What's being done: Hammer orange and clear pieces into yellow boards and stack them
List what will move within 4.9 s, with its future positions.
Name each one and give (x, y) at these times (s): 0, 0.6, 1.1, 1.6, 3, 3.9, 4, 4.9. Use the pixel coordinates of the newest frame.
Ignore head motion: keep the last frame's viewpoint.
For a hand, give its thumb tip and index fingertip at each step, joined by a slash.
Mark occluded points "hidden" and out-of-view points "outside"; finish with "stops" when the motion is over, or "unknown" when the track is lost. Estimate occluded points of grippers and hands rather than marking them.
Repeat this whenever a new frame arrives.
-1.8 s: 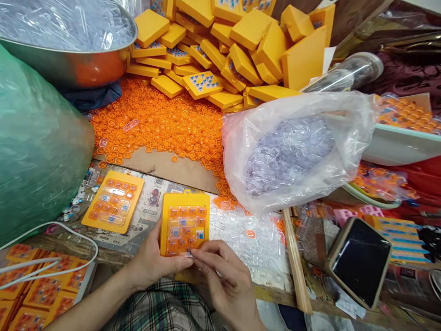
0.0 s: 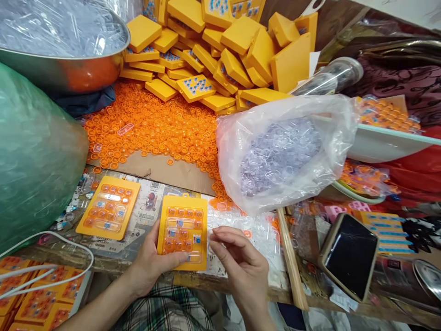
yellow plastic board: (183, 233) (182, 232) (169, 230) (106, 208) stops
yellow plastic board: (196, 88) (196, 88) (196, 88) (196, 88) (189, 104) (191, 234) stops
hammer with wooden handle: (290, 256) (290, 256) (290, 256) (290, 256) hidden (290, 223) (294, 223) hidden
left hand: (190, 253)/(180, 223) (188, 253)/(176, 226) (173, 248)/(157, 217) (100, 199)/(96, 185) (171, 93)/(177, 92) (215, 188)/(221, 190) (219, 190)/(224, 193) (208, 211)/(215, 196)
right hand: (211, 242)/(212, 237) (197, 240)/(209, 222) (178, 234)/(181, 212) (115, 211)/(140, 185) unknown

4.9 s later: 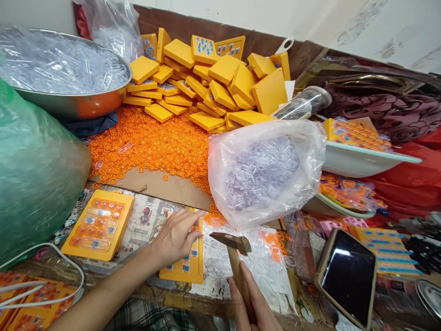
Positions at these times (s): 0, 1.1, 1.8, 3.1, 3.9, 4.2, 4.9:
hammer with wooden handle: hidden (229, 260) (213, 264) (230, 255) (212, 257) (202, 251) (227, 255)
left hand: (199, 225)/(206, 210) (178, 189)/(183, 189) (189, 229)/(200, 206) (178, 175)/(179, 170) (178, 227)/(189, 207) (178, 226)/(182, 200) (179, 188)/(182, 187)

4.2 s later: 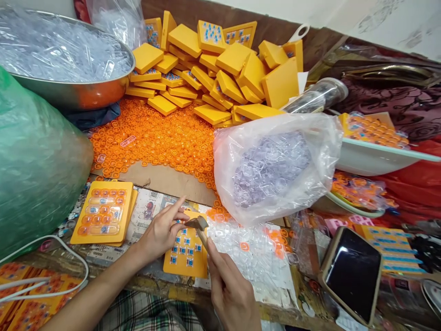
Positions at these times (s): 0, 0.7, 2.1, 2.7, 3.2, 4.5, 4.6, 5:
hammer with wooden handle: (208, 248) (233, 253) (255, 265) (240, 267) (230, 269) (219, 275) (220, 275) (212, 271)
left hand: (182, 222)/(186, 195) (183, 183)/(186, 182) (219, 205)/(222, 210) (200, 209)/(212, 203) (196, 233)/(210, 215) (183, 244)/(187, 228) (186, 241)/(191, 226) (187, 241)/(190, 223)
right hand: (216, 265)/(208, 238) (228, 264)/(237, 243) (238, 271)/(258, 258) (231, 273)/(244, 256) (228, 286)/(231, 262) (219, 294)/(221, 272) (219, 294)/(222, 272) (222, 293)/(217, 267)

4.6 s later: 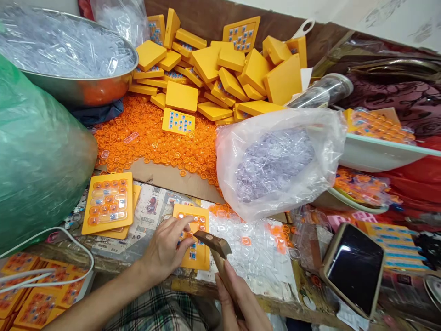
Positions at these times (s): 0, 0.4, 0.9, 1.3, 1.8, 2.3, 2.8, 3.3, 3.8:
hammer with wooden handle: (223, 268) (215, 264) (239, 259) (238, 264) (235, 273) (212, 277) (228, 269) (241, 264) (247, 264)
left hand: (190, 235)/(194, 220) (190, 235)/(193, 218) (184, 180)/(190, 179) (187, 180)/(192, 181) (186, 208)/(194, 197) (175, 244)/(182, 225) (182, 212)/(185, 204) (195, 184)/(198, 186) (202, 199)/(208, 201)
right hand: (222, 286)/(225, 263) (225, 284)/(220, 259) (234, 274)/(244, 254) (233, 277)/(242, 257) (229, 287)/(238, 265) (216, 292)/(214, 269) (225, 284)/(232, 262) (232, 276)/(243, 257) (235, 275)/(251, 259)

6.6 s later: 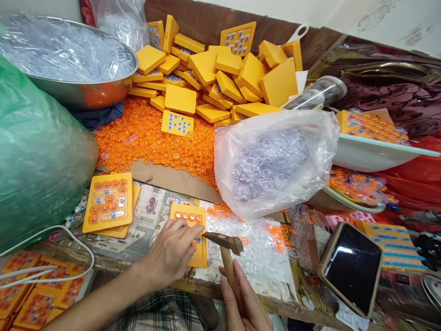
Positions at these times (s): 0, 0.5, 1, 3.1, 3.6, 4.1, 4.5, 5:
hammer with wooden handle: (229, 268) (214, 274) (231, 272) hidden hidden (266, 275) (252, 270) (228, 262)
left hand: (193, 245)/(206, 231) (187, 247)/(200, 226) (194, 175)/(201, 174) (169, 252)/(171, 230) (175, 224)/(175, 211) (208, 225)/(213, 232) (187, 189)/(193, 188) (177, 191)/(185, 183)
right hand: (224, 286)/(232, 261) (223, 298)/(216, 270) (227, 286)/(233, 264) unknown

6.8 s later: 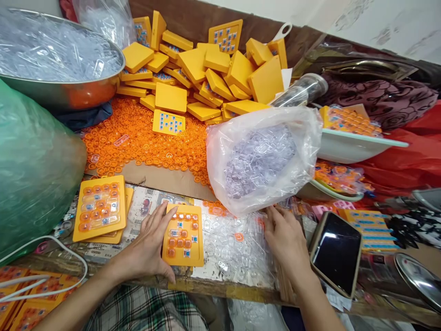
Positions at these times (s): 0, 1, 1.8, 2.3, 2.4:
yellow plastic board: (183, 235) (175, 243) (182, 256) (186, 254) (187, 254)
clear plastic strip: hidden hidden (255, 177) (187, 240) (186, 237)
left hand: (174, 279)/(174, 207) (172, 235)/(173, 215) (177, 250)/(183, 228) (177, 236)/(180, 221) (178, 237)/(180, 222)
right hand: (265, 216)/(261, 205) (223, 222)/(215, 210) (249, 185)/(244, 172) (197, 246)/(186, 238) (199, 246)/(189, 234)

